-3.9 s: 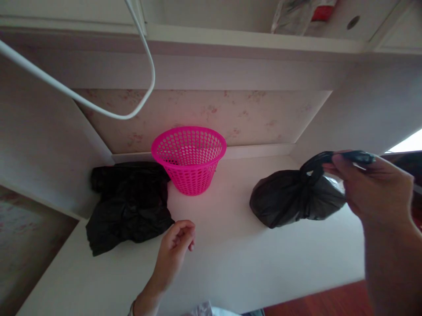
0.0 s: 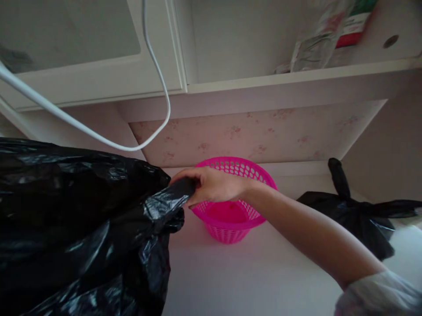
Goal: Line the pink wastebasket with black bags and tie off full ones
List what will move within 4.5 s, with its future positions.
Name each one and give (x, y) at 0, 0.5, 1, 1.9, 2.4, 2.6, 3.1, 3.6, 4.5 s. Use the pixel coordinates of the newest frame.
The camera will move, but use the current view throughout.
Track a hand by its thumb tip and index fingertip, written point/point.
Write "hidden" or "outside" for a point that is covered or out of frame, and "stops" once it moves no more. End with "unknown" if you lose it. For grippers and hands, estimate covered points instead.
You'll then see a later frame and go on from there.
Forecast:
empty black bin liner: (86, 228) (145, 191) (212, 158) (252, 164) (256, 197) (251, 192) (253, 188) (254, 190) (220, 199)
right hand: (180, 210)/(167, 189) (233, 46)/(225, 75) (262, 67)/(257, 61) (293, 174)/(292, 166) (326, 188)/(313, 190) (322, 184)/(310, 186) (352, 224)/(327, 219) (347, 250)/(306, 219) (293, 238)/(291, 221)

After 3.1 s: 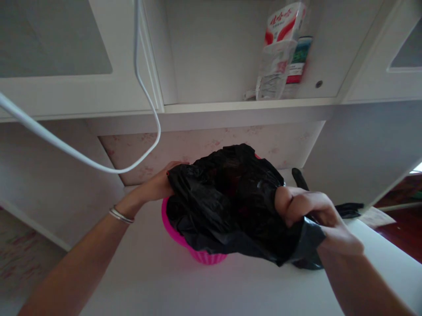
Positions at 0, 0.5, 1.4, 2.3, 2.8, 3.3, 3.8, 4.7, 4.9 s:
empty black bin liner: (231, 206) (231, 209) (202, 219) (209, 211) (209, 215) (210, 221) (209, 217) (207, 220) (205, 221)
left hand: (186, 189)/(189, 167) (197, 181)/(198, 173) (134, 213)/(133, 206) (167, 185)/(166, 184) (180, 180)/(178, 181) (175, 182)/(172, 184) (187, 224)/(181, 230) (193, 261)/(188, 243) (173, 247)/(180, 235)
right hand: (311, 237)/(293, 233) (310, 262)/(277, 235) (271, 251)/(267, 233) (249, 178)/(247, 175) (232, 173)/(231, 177) (233, 175)/(231, 178) (230, 239)/(234, 237) (220, 264)/(222, 238) (230, 259)/(229, 234)

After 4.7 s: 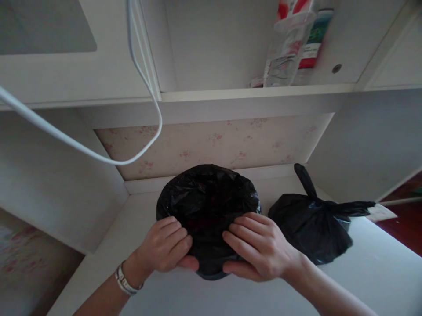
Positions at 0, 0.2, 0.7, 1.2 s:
empty black bin liner: (208, 218) (206, 219) (206, 218) (209, 227)
left hand: (194, 261)/(188, 241) (173, 246)/(180, 233) (196, 251)/(195, 253) (166, 242)/(174, 247)
right hand: (222, 265)/(224, 237) (233, 260)/(232, 233) (220, 272)/(218, 243) (251, 254)/(240, 245)

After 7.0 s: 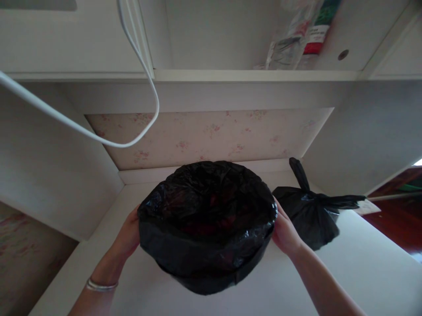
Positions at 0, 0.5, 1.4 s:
left hand: (162, 214)/(159, 205) (157, 207)/(148, 202) unknown
right hand: (264, 203)/(258, 193) (273, 210)/(249, 186) (262, 182)/(245, 164)

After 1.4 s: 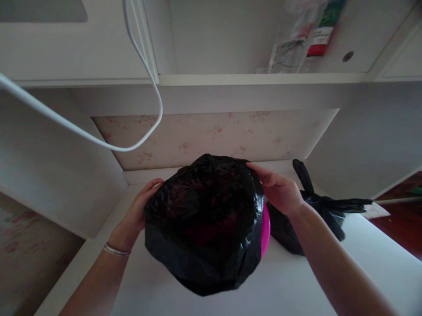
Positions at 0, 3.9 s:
empty black bin liner: (206, 224) (132, 277)
right hand: (264, 184)/(247, 167) outside/(164, 284)

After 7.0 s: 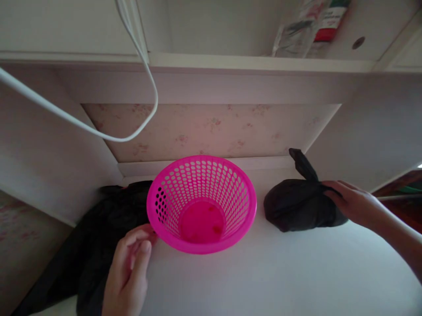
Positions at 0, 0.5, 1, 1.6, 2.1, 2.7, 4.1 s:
pink plastic wastebasket: (202, 205) (203, 204) (208, 222) (211, 235) (214, 239) stops
full knotted black bag: (305, 204) hidden hidden (198, 233) (199, 237) (209, 230) (210, 234)
left hand: (150, 242)/(150, 233) (166, 234)/(169, 229) (161, 233)/(163, 235) (150, 235)/(157, 238) (178, 226)/(177, 221) (187, 223)/(190, 230) (205, 226)/(199, 230)

